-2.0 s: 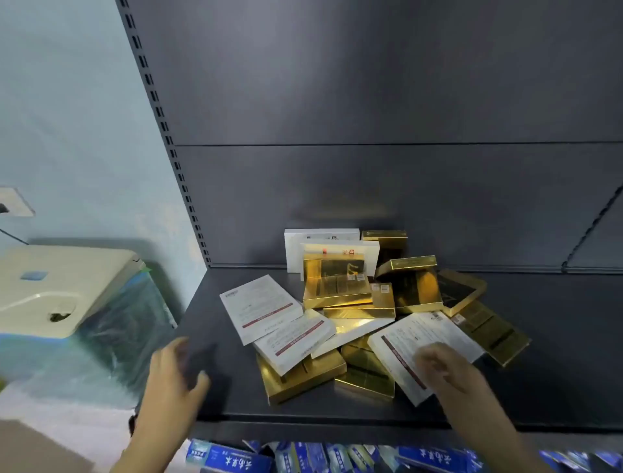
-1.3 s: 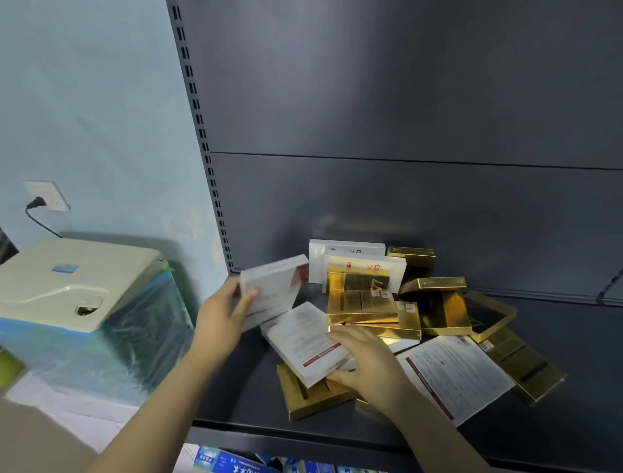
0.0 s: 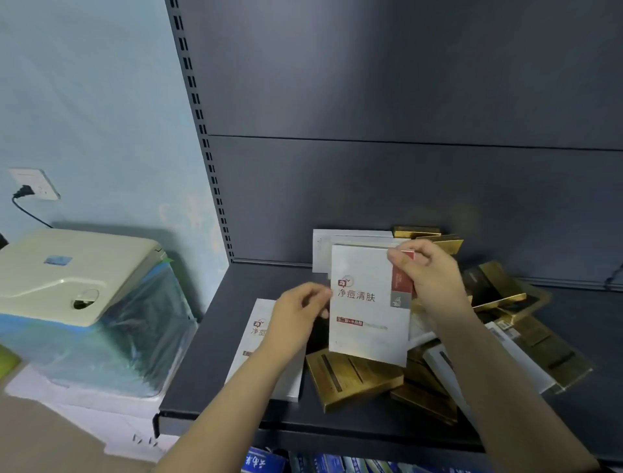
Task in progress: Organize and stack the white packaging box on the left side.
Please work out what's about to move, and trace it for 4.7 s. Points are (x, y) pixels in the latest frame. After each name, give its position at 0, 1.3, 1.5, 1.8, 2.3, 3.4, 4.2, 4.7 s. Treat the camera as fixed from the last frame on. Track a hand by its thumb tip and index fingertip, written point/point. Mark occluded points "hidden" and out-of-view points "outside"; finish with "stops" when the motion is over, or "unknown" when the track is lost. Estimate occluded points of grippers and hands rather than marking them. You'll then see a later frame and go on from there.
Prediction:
white box with red print: (370, 304) (273, 339) (278, 399) stops
white box with red print: (368, 243) (358, 252) (364, 245) (390, 246) (401, 275) (266, 349) (279, 389) (279, 389)
white box with red print: (336, 239) (336, 239) (336, 239) (336, 239) (336, 239) (336, 239) (370, 245) (332, 287)
left hand: (328, 291)/(333, 291) (253, 307)/(245, 288) (278, 296)/(278, 276) (320, 299)/(319, 282) (358, 275)/(335, 235) (244, 336)/(241, 362) (291, 305)/(276, 270) (308, 298)/(313, 302)
right hand: (392, 250)/(396, 250) (372, 249)/(367, 232) (371, 227)/(364, 213) (391, 218)/(387, 220) (390, 247)/(377, 241) (306, 308)/(309, 311) (375, 224)/(375, 210) (372, 218)/(369, 212)

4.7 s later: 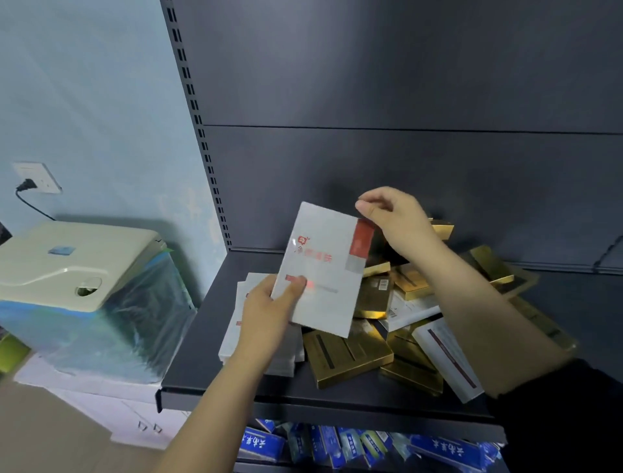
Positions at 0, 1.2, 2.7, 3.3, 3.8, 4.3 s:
white box with red print: (324, 268) (272, 309) (276, 341) stops
white box with red print: (411, 309) (403, 307) (361, 271) (260, 291) (268, 295) (268, 295)
white box with red print: (452, 356) (452, 356) (452, 356) (452, 356) (488, 331) (436, 275)
left hand: (300, 277)/(304, 281) (257, 301)/(250, 272) (351, 305)/(327, 279) (231, 296)/(236, 306) (258, 287)/(246, 261) (398, 314)/(399, 312)
right hand: (360, 200)/(357, 195) (400, 320)/(393, 292) (385, 278)/(382, 263) (383, 310)/(390, 281) (426, 336)/(438, 304) (486, 254)/(503, 228)

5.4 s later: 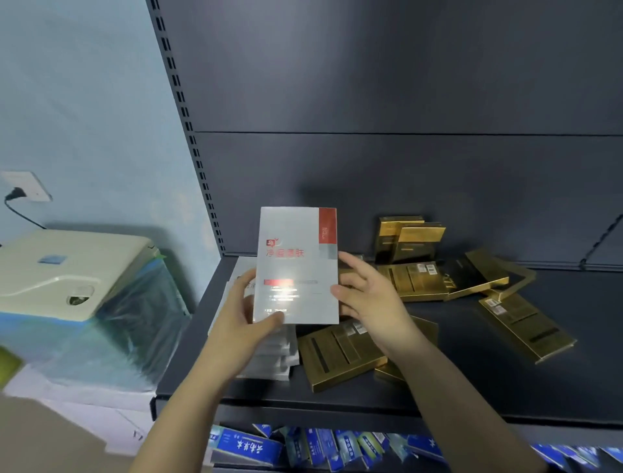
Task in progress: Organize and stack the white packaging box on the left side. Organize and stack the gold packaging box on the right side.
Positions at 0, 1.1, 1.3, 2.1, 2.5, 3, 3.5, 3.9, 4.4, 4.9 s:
white box with red print: (297, 265) (240, 297) stops
gold and black 377 box: (341, 353) (341, 353) (341, 353) (377, 329) (402, 301) (442, 312) (464, 324) (468, 343) (480, 340) (512, 344)
gold and black 377 box: (409, 349) (409, 349) (409, 349) (421, 349) (500, 301) (512, 282) (519, 291) (538, 325) (515, 342) (542, 347)
left hand: (290, 313)/(271, 271) (328, 285)/(328, 261) (386, 306)/(381, 289) (359, 343)/(352, 315) (353, 292)/(354, 281) (389, 323)/(382, 302) (433, 294)/(429, 292) (425, 326)/(419, 300) (416, 322)/(399, 300) (370, 297)/(360, 271)
right hand: (332, 286)/(337, 249) (341, 306)/(341, 290) (378, 307)/(373, 293) (403, 386)/(391, 307) (456, 310)/(428, 276) (480, 295)/(468, 281) (489, 309)/(488, 290) (495, 304)/(489, 305) (463, 317)/(470, 309) (474, 322)/(473, 302)

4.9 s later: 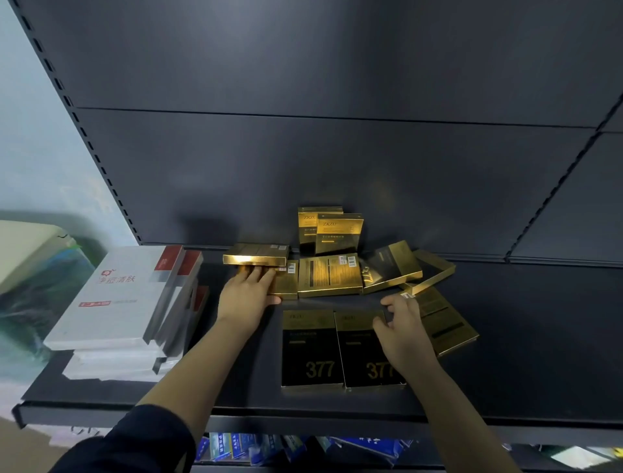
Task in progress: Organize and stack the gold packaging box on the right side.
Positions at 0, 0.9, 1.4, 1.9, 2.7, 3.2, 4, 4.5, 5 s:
gold and black 377 box: (271, 281) (286, 265) (321, 297) (346, 320) (310, 334) (308, 338) stops
gold and black 377 box: (256, 255) (256, 255) (256, 255) (256, 255) (256, 255) (253, 256) (326, 246) (346, 285) (378, 339)
left hand: (280, 292)/(273, 264) (303, 273)/(281, 252) (296, 265)/(317, 277) (304, 323)/(300, 344) (280, 277)/(270, 279) (286, 271)/(264, 245) (281, 241)/(263, 223) (307, 297)/(306, 287) (284, 304)/(283, 295)
right hand: (375, 318)/(380, 297) (370, 313)/(367, 294) (327, 305)/(328, 289) (368, 272)/(369, 278) (324, 311)/(332, 282) (333, 314)/(332, 306) (328, 288)/(336, 275) (369, 265)/(369, 249) (373, 316)/(375, 303)

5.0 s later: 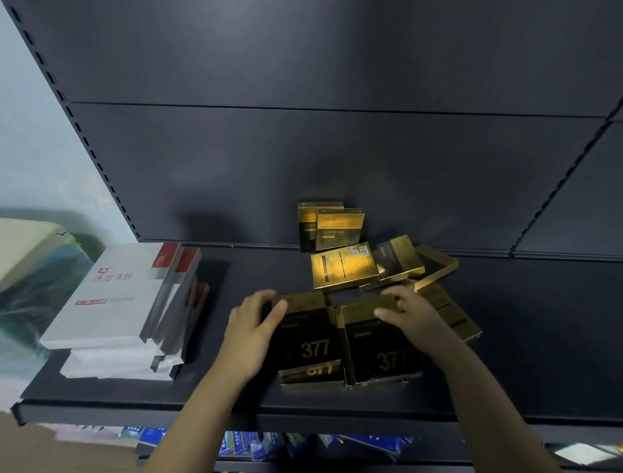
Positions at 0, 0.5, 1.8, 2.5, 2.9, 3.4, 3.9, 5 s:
gold and black 377 box: (305, 332) (313, 328) (311, 354) (311, 354) (311, 354) hidden hidden hidden
gold and black 377 box: (344, 266) (344, 266) (344, 266) (344, 266) (344, 266) (330, 255) (324, 240) (394, 322)
gold and black 377 box: (396, 259) (393, 257) (340, 285) (302, 301) (307, 325) (310, 319) stops
left hand: (283, 301)/(282, 292) (290, 291)/(303, 283) (322, 288)/(334, 275) (286, 296)/(291, 285) (302, 317)/(283, 305) (270, 294)/(276, 287) (316, 262)/(315, 246) (291, 260)/(304, 265)
right hand: (374, 312)/(376, 300) (393, 256)/(424, 255) (343, 296)/(353, 240) (325, 297)/(318, 305) (340, 290)/(341, 282) (340, 284)/(342, 245) (353, 250)/(320, 262) (401, 289)/(412, 307)

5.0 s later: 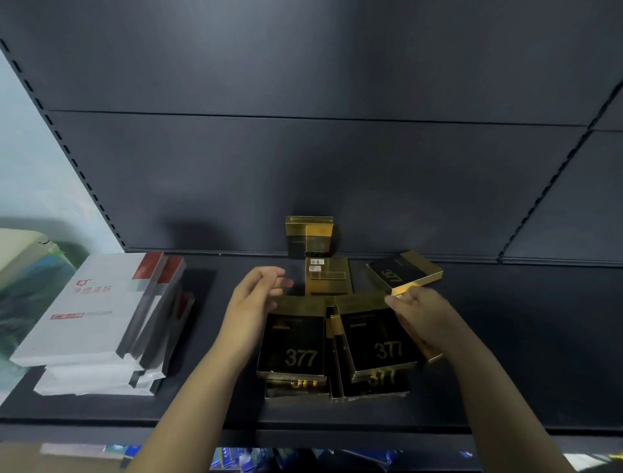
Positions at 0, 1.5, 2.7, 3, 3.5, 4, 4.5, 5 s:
gold and black 377 box: (376, 335) (356, 347) (356, 347) (356, 347) (356, 347) (356, 347) (356, 347) hidden
gold and black 377 box: (328, 276) (328, 276) (311, 272) (319, 248) (304, 261) (305, 288) (378, 320) (369, 332)
gold and black 377 box: (310, 236) (301, 278) (289, 328) (293, 341) (293, 341) (293, 341) (293, 341) (297, 334)
left hand: (275, 270)/(288, 275) (280, 301)/(283, 276) (265, 315)/(258, 295) (247, 303)/(239, 287) (267, 258)/(271, 251) (287, 273)/(278, 234) (283, 289)/(276, 272) (293, 302)/(278, 278)
right hand: (388, 298)/(398, 316) (321, 292)/(315, 272) (293, 281)/(319, 246) (307, 238)/(344, 202) (355, 249)/(340, 231) (319, 281)/(309, 271) (379, 308)/(385, 311) (413, 268)/(433, 271)

